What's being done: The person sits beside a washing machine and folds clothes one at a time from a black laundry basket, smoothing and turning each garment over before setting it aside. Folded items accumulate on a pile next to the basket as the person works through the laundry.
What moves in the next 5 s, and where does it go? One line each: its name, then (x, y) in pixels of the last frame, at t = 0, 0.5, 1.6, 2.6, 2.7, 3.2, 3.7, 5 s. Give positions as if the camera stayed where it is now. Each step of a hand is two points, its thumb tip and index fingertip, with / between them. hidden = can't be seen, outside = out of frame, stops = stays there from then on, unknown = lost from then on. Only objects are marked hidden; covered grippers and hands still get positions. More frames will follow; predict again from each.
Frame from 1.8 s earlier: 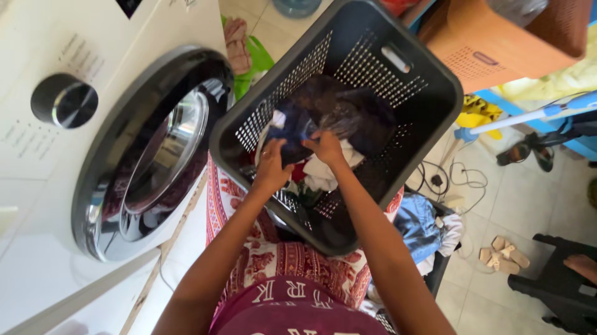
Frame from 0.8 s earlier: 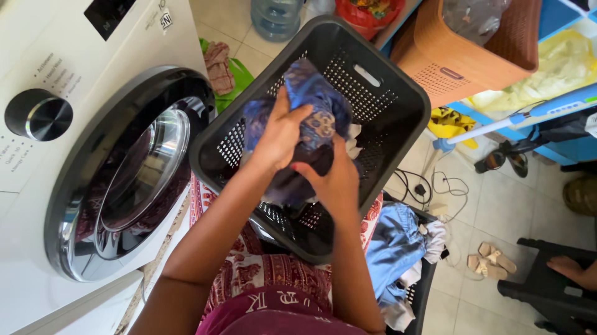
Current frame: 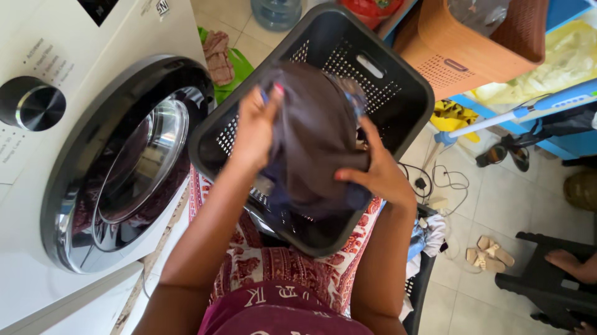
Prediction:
dark blue patterned shirt: (312, 140) (300, 136) (299, 67) (333, 80) (328, 81) (272, 121) (309, 133) (274, 133)
left hand: (279, 89)/(285, 89) (326, 187)/(324, 113) outside (310, 110)/(305, 73) (292, 98)/(304, 65) (266, 83)/(276, 75) (291, 134)/(299, 117) (249, 108)/(246, 86)
right hand: (342, 170)/(357, 123) (371, 121)/(385, 95) (400, 78)/(404, 59) (359, 74)/(354, 76) (350, 83)/(357, 76) (309, 116)/(307, 101) (363, 84)/(377, 67) (319, 129)/(331, 111)

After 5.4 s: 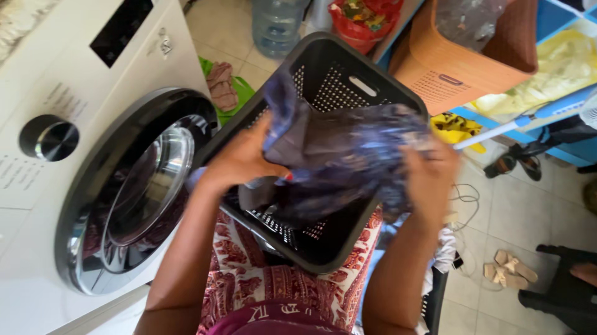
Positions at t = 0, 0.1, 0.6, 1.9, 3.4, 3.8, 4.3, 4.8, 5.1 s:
dark blue patterned shirt: (336, 158) (347, 156) (337, 163) (278, 86) (341, 61) (340, 114) (304, 131) (301, 116) (299, 124)
left hand: (287, 168)/(276, 109) (271, 154)/(269, 117) (266, 131)/(276, 110) (192, 18)/(194, 9) (275, 18)/outside (361, 110)/(335, 41) (317, 91)/(325, 90) (273, 80)/(299, 79) (231, 81)/(231, 70)
right hand: (398, 150)/(407, 138) (430, 148)/(445, 136) (406, 143)/(439, 111) (370, 103)/(371, 89) (495, 55)/(523, 8) (383, 103)/(379, 86) (359, 128)/(378, 114) (295, 176)/(295, 159) (421, 153)/(431, 138)

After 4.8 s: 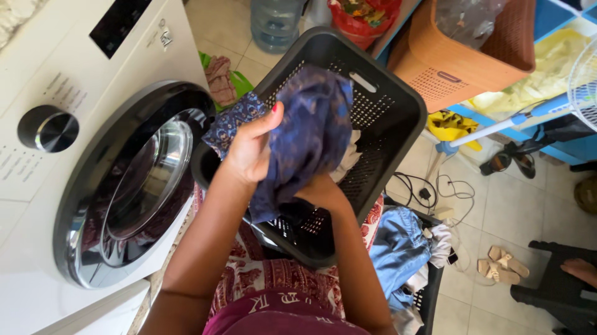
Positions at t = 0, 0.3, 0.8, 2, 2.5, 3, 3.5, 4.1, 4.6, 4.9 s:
dark blue patterned shirt: (303, 135) (301, 145) (306, 153) (326, 158) (300, 150) (309, 140) (332, 179) (310, 160) (288, 152) (336, 160)
left hand: (275, 107)/(302, 103) (231, 103)/(231, 90) (306, 156)/(309, 124) (294, 138)/(308, 121) (268, 86)/(279, 75) (297, 118)/(286, 86) (319, 159)/(332, 125) (294, 132)/(298, 131) (270, 123)/(286, 120) (290, 176)/(285, 143)
right hand: (295, 191)/(296, 174) (425, 174)/(435, 159) (350, 157)/(346, 151) (411, 131)/(429, 123) (326, 172)/(323, 172) (369, 161)/(387, 142) (362, 184)/(374, 152) (381, 131)/(401, 99) (295, 192)/(291, 175) (453, 146)/(461, 150)

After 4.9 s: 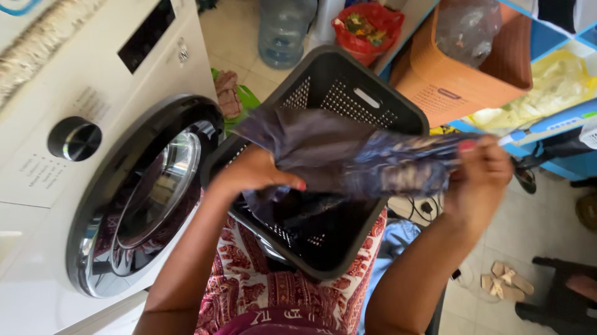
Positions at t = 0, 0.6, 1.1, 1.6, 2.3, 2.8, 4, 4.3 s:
dark blue patterned shirt: (340, 163) (308, 186) (383, 161) (370, 158) (286, 139) (310, 140) (306, 147) (285, 157)
left hand: (297, 178)/(291, 147) (309, 181)/(303, 131) (284, 125)/(289, 121) (313, 148)/(322, 137) (257, 98)/(268, 85) (309, 148)/(308, 115) (286, 115)/(306, 116) (242, 103)/(260, 107)
right hand: (454, 150)/(462, 153) (332, 178)/(326, 153) (522, 154)/(519, 129) (458, 126)/(465, 111) (294, 200)/(295, 199) (329, 173)/(344, 147) (296, 192)/(298, 179) (328, 197)/(326, 173)

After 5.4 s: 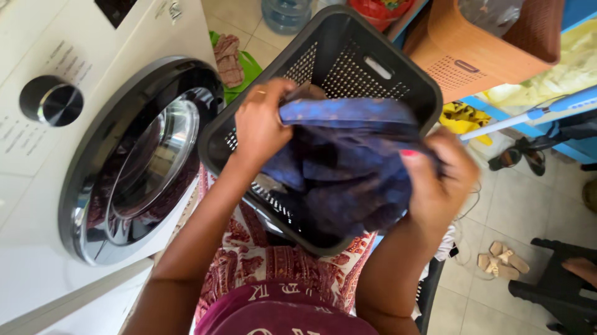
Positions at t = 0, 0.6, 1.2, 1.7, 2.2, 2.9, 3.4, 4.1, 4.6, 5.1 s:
dark blue patterned shirt: hidden hidden (321, 133) (308, 125) hidden (417, 180) (388, 193) (423, 276) (411, 263) (411, 263)
bunch of white socks: hidden hidden hidden hidden hidden hidden (310, 150) (310, 150) (310, 150) (316, 181)
left hand: (287, 111)/(293, 84) (311, 135)/(325, 105) (309, 120)/(319, 105) (238, 91)/(236, 83) (305, 172)/(297, 116) (322, 194)/(316, 148) (312, 176)/(323, 169) (294, 170)/(292, 151) (293, 244)/(279, 224) (309, 186)/(303, 161)
right hand: (413, 153)/(419, 158) (347, 155)/(354, 143) (296, 168)/(295, 153) (449, 149)/(472, 144) (417, 163)/(412, 150) (370, 191)/(385, 176) (375, 206)/(374, 195) (446, 272)/(472, 268) (325, 187)/(322, 173) (329, 182)/(328, 167)

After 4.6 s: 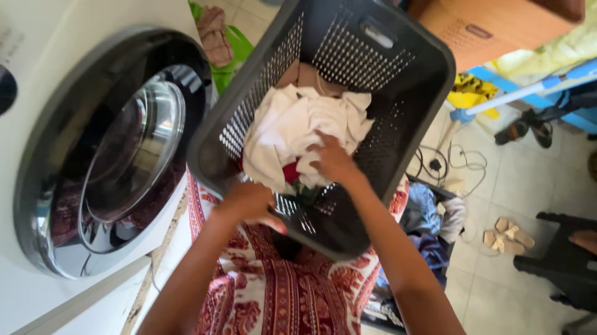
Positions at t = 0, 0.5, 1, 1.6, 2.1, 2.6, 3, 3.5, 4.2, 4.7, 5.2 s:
bunch of white socks: (275, 149) (299, 164) (288, 218) (282, 149) (282, 169) (290, 183) (332, 159) (466, 278) (414, 218) stops
single white sock: hidden hidden hidden hidden hidden hidden hidden (278, 166) (284, 155) (303, 151) (278, 166)
left hand: (279, 234)/(264, 213) (295, 169)/(286, 141) (275, 221)/(276, 210) (297, 173)/(276, 144) (278, 191)/(282, 177) (299, 207)/(305, 180) (325, 201)/(317, 167) (280, 192)/(281, 161) (273, 158)/(279, 144) (286, 161)/(279, 145) (281, 172)/(274, 159)
right hand: (315, 169)/(311, 154) (318, 163)/(316, 147) (274, 161)/(276, 158) (339, 176)/(325, 159) (316, 147)/(328, 148) (303, 207)/(298, 154) (319, 212)/(343, 168) (455, 287)/(503, 280) (295, 166)/(294, 154) (311, 128)/(302, 128) (318, 148)/(326, 141)

